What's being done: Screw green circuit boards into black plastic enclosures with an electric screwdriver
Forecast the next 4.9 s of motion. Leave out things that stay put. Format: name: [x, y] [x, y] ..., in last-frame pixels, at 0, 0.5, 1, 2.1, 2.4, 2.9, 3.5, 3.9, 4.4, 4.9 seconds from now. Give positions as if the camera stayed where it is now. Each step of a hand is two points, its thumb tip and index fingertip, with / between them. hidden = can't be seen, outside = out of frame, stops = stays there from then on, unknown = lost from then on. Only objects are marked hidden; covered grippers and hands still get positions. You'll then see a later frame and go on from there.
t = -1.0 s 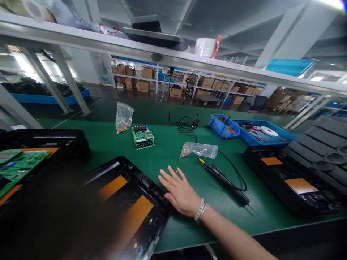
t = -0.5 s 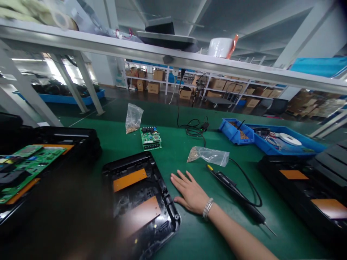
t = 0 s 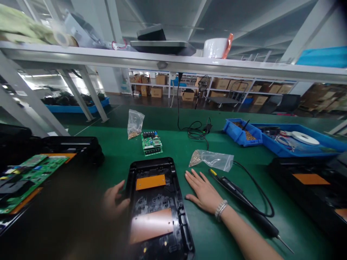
green circuit board: [151, 141] [152, 141] [153, 139] [174, 205] [167, 207] [166, 207] [147, 201] [156, 203] stops
black electric screwdriver: [248, 205] [248, 205] [248, 205] [248, 205] [248, 205] [248, 205] [248, 205] [248, 205] [249, 200] [283, 203]
left hand: [128, 196]/[124, 182] [151, 150]/[149, 142] [150, 135]/[147, 134] [130, 189]/[136, 178] [173, 240]/[170, 213] [173, 237]/[169, 215] [144, 224]/[147, 206] [155, 229]/[159, 209] [157, 228]/[160, 210] [155, 224]/[159, 207]
right hand: [186, 196]/[185, 175] [186, 196]/[186, 175] [187, 196]/[186, 173] [206, 203]/[183, 194] [199, 218]/[172, 207] [192, 230]/[174, 212] [227, 223]/[215, 210] [229, 212]/[233, 200] [237, 197]/[247, 187] [264, 202]/[262, 195]

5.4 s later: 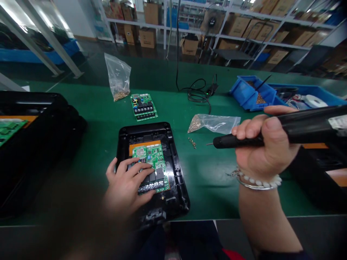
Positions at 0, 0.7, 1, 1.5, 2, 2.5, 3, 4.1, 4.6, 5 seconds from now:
black electric screwdriver: [287, 130] [216, 111] [213, 111] [234, 119] [222, 139] [223, 161] [211, 171] [213, 172] [216, 181] [217, 186]
left hand: [151, 187]/[153, 172] [151, 186]/[154, 171] [151, 185]/[154, 170] [147, 177]/[149, 165] [148, 176]/[149, 177] [150, 186]/[149, 185] [150, 186]/[151, 189] [162, 199]/[153, 170] [155, 190]/[156, 170] [154, 188]/[155, 171]
right hand: [267, 121]/[270, 111] [201, 109]/[203, 106] [199, 110]/[202, 108] [230, 109]/[221, 107] [233, 130]/[212, 125] [249, 153]/[224, 141] [223, 172]/[212, 128] [230, 180]/[218, 159] unknown

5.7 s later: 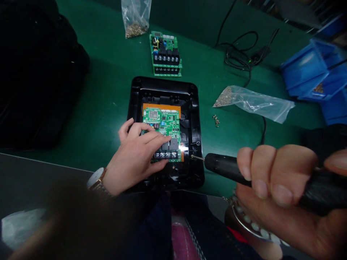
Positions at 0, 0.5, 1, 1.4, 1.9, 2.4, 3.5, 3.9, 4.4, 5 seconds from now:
black electric screwdriver: [293, 182] [291, 183] [267, 181] [255, 180] [240, 188] [232, 186] [242, 177] [237, 177] [234, 181] [344, 119]

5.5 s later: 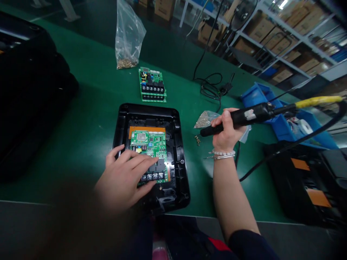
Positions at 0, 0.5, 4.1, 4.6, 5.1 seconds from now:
green circuit board: [148, 156] [147, 158] [130, 152] [134, 155] [133, 156]
black electric screwdriver: [240, 118] [276, 127] [120, 92] [111, 86] [97, 82]
left hand: [152, 179]/[157, 161] [156, 177]/[156, 154] [130, 156]/[117, 139] [128, 158]/[125, 146] [128, 158]/[125, 146]
right hand: [225, 113]/[227, 113] [277, 113]/[265, 110] [116, 61]/[126, 73] [104, 86]/[108, 79] [83, 92]/[97, 89]

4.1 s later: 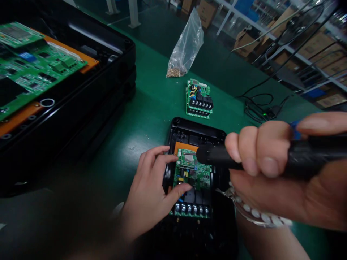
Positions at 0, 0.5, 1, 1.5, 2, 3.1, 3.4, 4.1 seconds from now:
green circuit board: [192, 183] [191, 183] [190, 184] [191, 184] [198, 185] [220, 197] [220, 198] [224, 198]
black electric screwdriver: [285, 157] [245, 133] [234, 128] [245, 127] outside hidden hidden hidden
left hand: [188, 184]/[176, 161] [179, 181]/[178, 168] [179, 182]/[178, 168] [179, 183]/[179, 170] [184, 180]/[180, 166] [220, 193]/[214, 169] [236, 190]/[231, 180] [235, 200]/[225, 152]

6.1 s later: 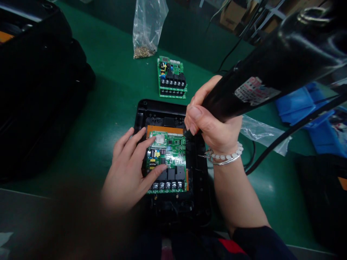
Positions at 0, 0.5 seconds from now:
black electric screwdriver: [252, 85] [299, 98]
right hand: [186, 107]/[197, 115] [308, 81]/[290, 79]

